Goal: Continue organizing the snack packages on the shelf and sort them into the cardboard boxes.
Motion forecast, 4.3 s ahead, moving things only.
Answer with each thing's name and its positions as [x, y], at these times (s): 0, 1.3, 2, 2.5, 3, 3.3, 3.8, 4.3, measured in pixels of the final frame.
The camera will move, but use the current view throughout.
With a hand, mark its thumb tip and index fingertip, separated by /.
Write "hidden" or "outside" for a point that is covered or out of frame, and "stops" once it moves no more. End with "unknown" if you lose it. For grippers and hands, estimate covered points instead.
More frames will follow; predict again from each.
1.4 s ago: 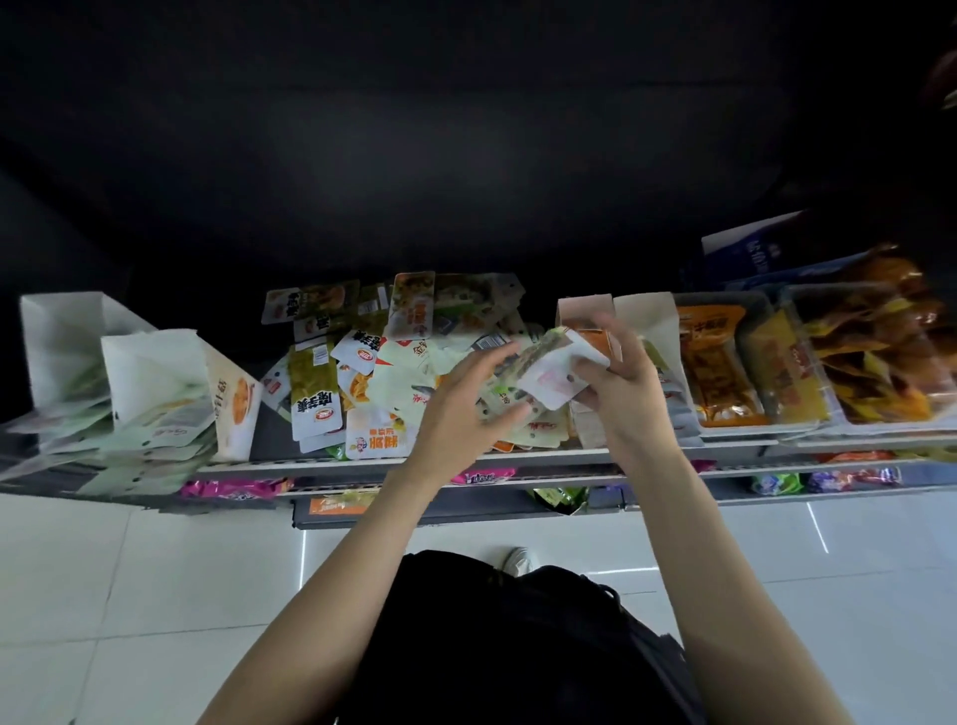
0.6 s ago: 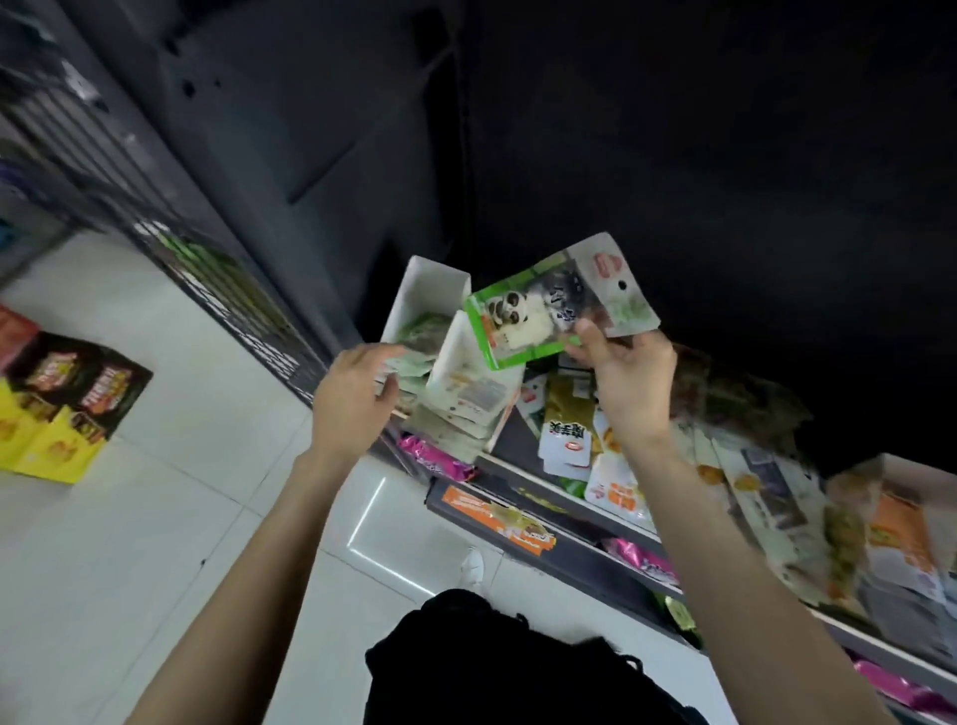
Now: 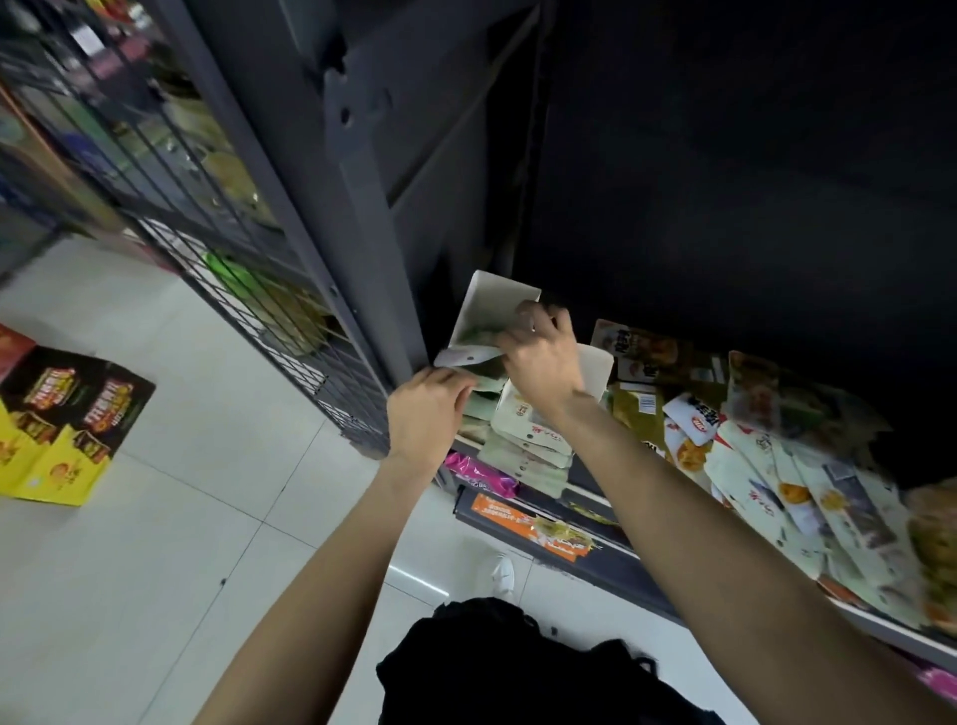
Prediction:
gold and white konjac packet: [639, 416] [640, 426] [635, 413] [703, 443] outside outside outside outside
pale green enoki mushroom packet: hidden hidden hidden hidden hidden hidden [859, 525] [775, 495]
left hand: [464, 402]/[470, 398] [663, 497]/[651, 448] [680, 475]/[638, 425] [696, 454]/[694, 437] outside outside outside [788, 538]/[774, 495]
right hand: [525, 359]/[505, 351] [750, 552]/[743, 492] [750, 550]/[742, 493] [799, 496]/[834, 447] outside outside outside [812, 548]/[849, 495]

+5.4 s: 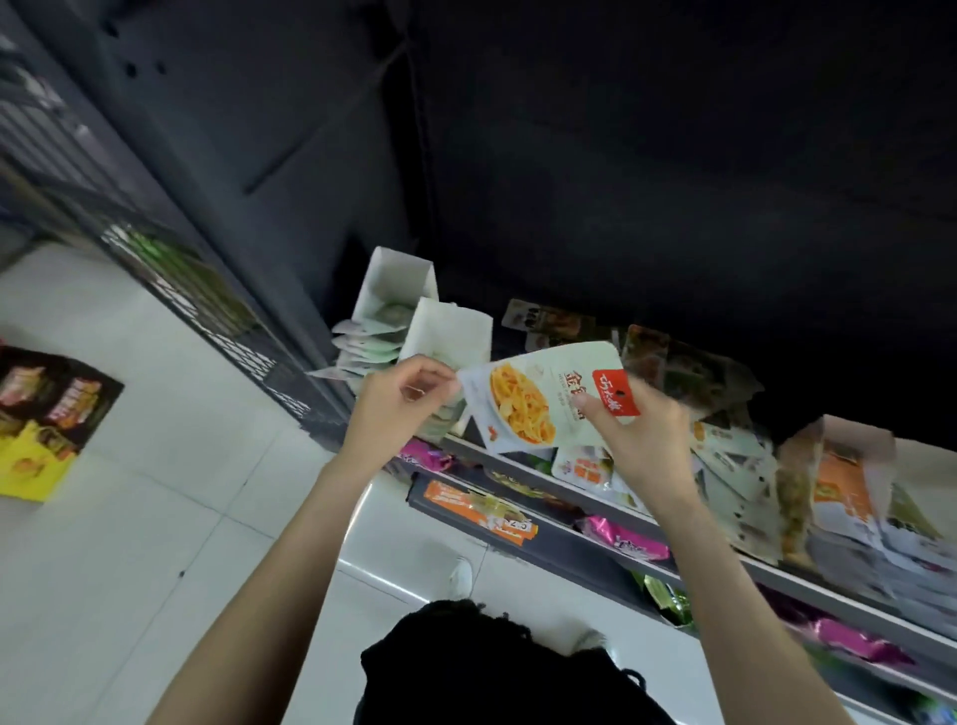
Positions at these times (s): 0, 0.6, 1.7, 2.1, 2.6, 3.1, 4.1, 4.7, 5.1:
pale green enoki mushroom packet: [546, 396] [415, 367] [442, 372] [442, 372] [442, 372] hidden hidden hidden hidden
pale green enoki mushroom packet: hidden [589, 427] [629, 440] [620, 435] [580, 382] [531, 369] [435, 371] stops
left hand: [458, 388]/[456, 379] [419, 422]/[422, 387] [636, 476]/[636, 484] [611, 446]/[615, 464] [561, 375]/[570, 383] [520, 324]/[534, 330] [389, 369]/[396, 364] [606, 438]/[586, 429] [591, 434]/[584, 431]
right hand: [575, 391]/[587, 394] [431, 373]/[431, 370] [666, 517]/[670, 478] [659, 510]/[654, 473] [587, 443]/[610, 391] [560, 369]/[558, 370] [447, 393]/[448, 380] [664, 513]/[676, 476] [651, 514]/[648, 480]

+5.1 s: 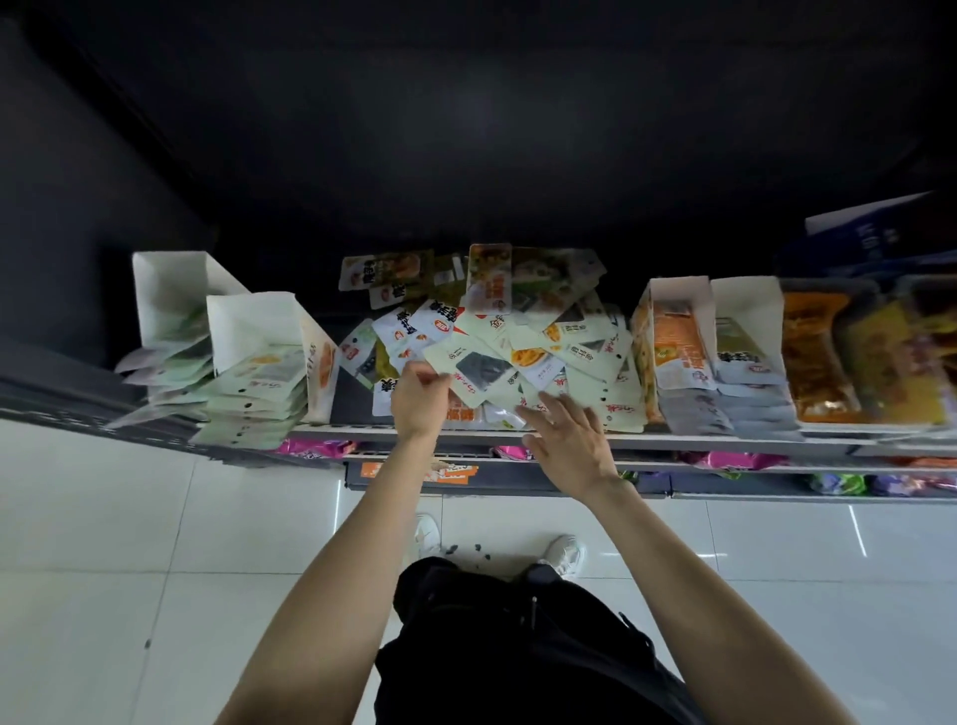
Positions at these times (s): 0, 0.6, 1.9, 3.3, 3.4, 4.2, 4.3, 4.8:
pale green enoki mushroom packet: [473, 368] [422, 347] [265, 373] [265, 373] [265, 373] hidden hidden hidden
pale green enoki mushroom packet: hidden hidden hidden [452, 368] [432, 373] [243, 376] [244, 369] [258, 372]
left hand: [449, 377]/[441, 376] [358, 345]/[350, 326] [338, 383]/[349, 379] [393, 368]/[387, 347] [386, 389]/[376, 358] [254, 424]/[246, 397] [249, 422]/[244, 398] [389, 401]/[372, 387]
right hand: [527, 431]/[519, 400] [448, 343]/[449, 332] [424, 392]/[417, 377] [479, 365]/[479, 353] [463, 367]/[463, 353] [293, 370]/[282, 370] [304, 385]/[284, 375] [464, 413]/[454, 379]

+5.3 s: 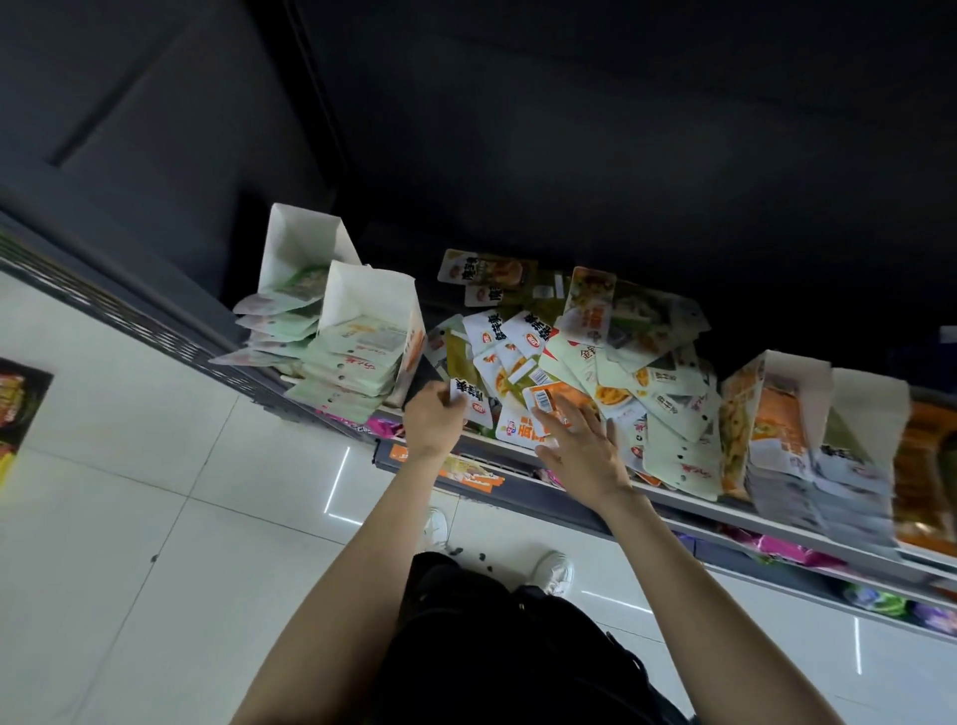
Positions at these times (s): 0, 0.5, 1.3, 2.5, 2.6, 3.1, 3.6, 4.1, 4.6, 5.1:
gold and white konjac packet: [467, 381] [499, 358] [571, 447] [835, 446] [851, 445] stops
orange and white snack packet: [558, 401] [558, 401] [558, 401] [558, 401] [558, 401] [567, 403] [630, 410] [804, 440] [885, 406] [783, 415]
left hand: [463, 394]/[458, 402] [423, 360]/[428, 350] [541, 430]/[543, 425] [769, 456]/[757, 417] [760, 450]/[755, 417] [570, 427]/[552, 376] [623, 425]/[616, 400] [761, 439]/[788, 435] [772, 433]/[748, 394] [752, 438]/[755, 401]
right hand: [537, 443]/[536, 400] [542, 356]/[537, 368] [611, 468]/[615, 475] [840, 484]/[837, 458] [847, 476]/[839, 450] [620, 451]/[621, 413] [671, 417]/[677, 383] [887, 444]/[848, 439] [917, 422]/[907, 404] [797, 443]/[774, 407]

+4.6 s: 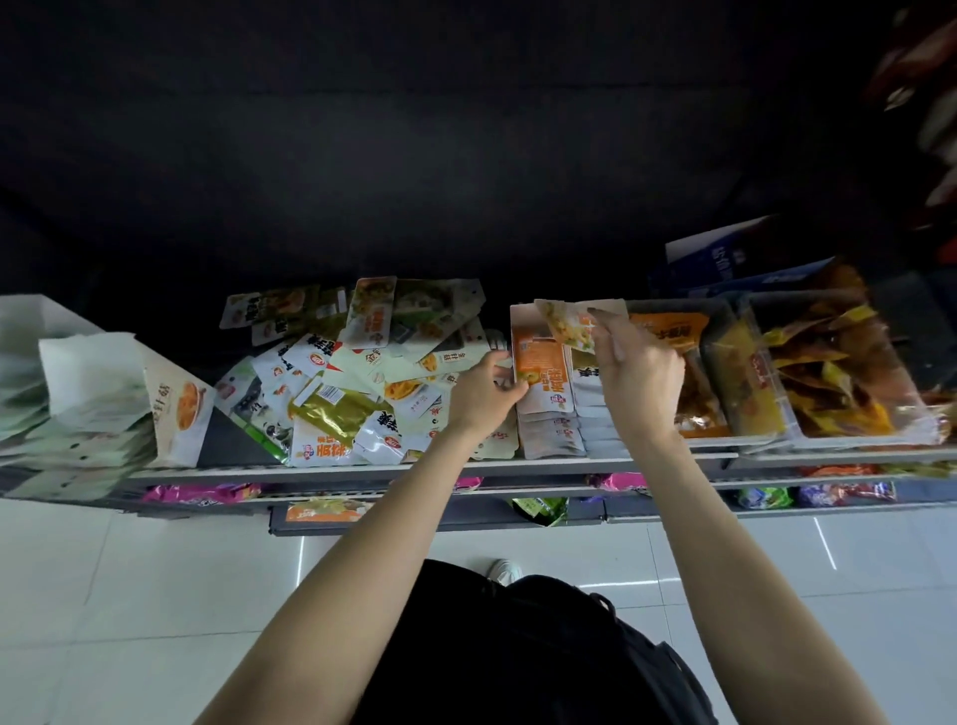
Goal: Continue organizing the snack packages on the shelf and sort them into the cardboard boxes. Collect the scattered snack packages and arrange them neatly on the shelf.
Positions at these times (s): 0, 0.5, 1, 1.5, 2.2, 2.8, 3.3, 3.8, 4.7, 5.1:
orange and white snack packet: [576, 324] [538, 359] stops
pale green enoki mushroom packet: hidden hidden [420, 416] [420, 416] [422, 409] [302, 418] [33, 360] [89, 416] [107, 406] [107, 406]
left hand: [527, 378]/[507, 350] [518, 388]/[516, 354] [392, 419]/[381, 404] [401, 404]/[396, 361] [434, 444]/[425, 395] [259, 408]/[261, 424] outside [59, 457]/[54, 453] [320, 403]/[313, 393] [334, 383]/[330, 381]
right hand: [604, 330]/[593, 317] [554, 380]/[535, 354] [447, 410]/[433, 374] [433, 422]/[442, 381] [441, 445]/[460, 428] [329, 417]/[334, 382] [64, 340]/[60, 319] [116, 405]/[101, 397] [402, 436]/[407, 390] [400, 445]/[396, 407]

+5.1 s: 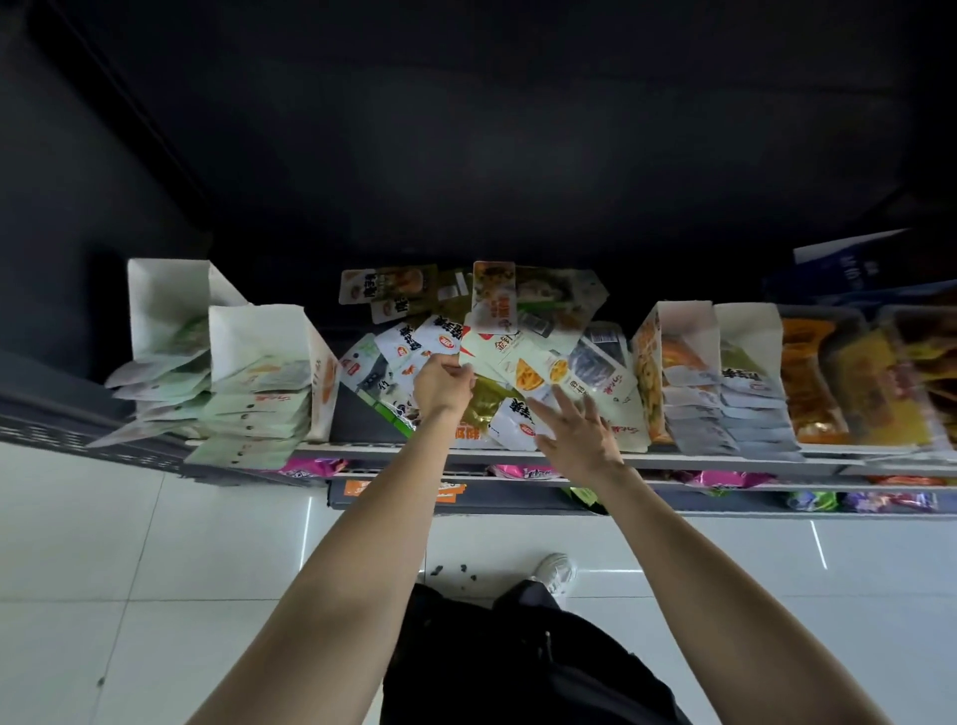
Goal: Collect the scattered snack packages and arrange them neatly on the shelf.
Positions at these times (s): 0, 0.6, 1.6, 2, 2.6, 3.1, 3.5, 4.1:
pale green enoki mushroom packet: [508, 362] [413, 363] [262, 372] [262, 372] [262, 372] [262, 372] hidden hidden
pale green enoki mushroom packet: hidden hidden hidden hidden [565, 398] [474, 430] [283, 333] [253, 360]
left hand: [468, 367]/[460, 365] [351, 356]/[348, 350] [197, 382]/[208, 367] [425, 392]/[423, 392] [536, 396]/[528, 360] [449, 416]/[453, 400] [209, 392]/[204, 361] [235, 398]/[238, 388]
right hand: [537, 433]/[528, 394] [442, 378]/[458, 313] [321, 398]/[301, 386] [536, 411]/[521, 385] [586, 435]/[588, 430] [519, 399]/[521, 379] [336, 315]/[322, 299] [288, 332]/[254, 330]

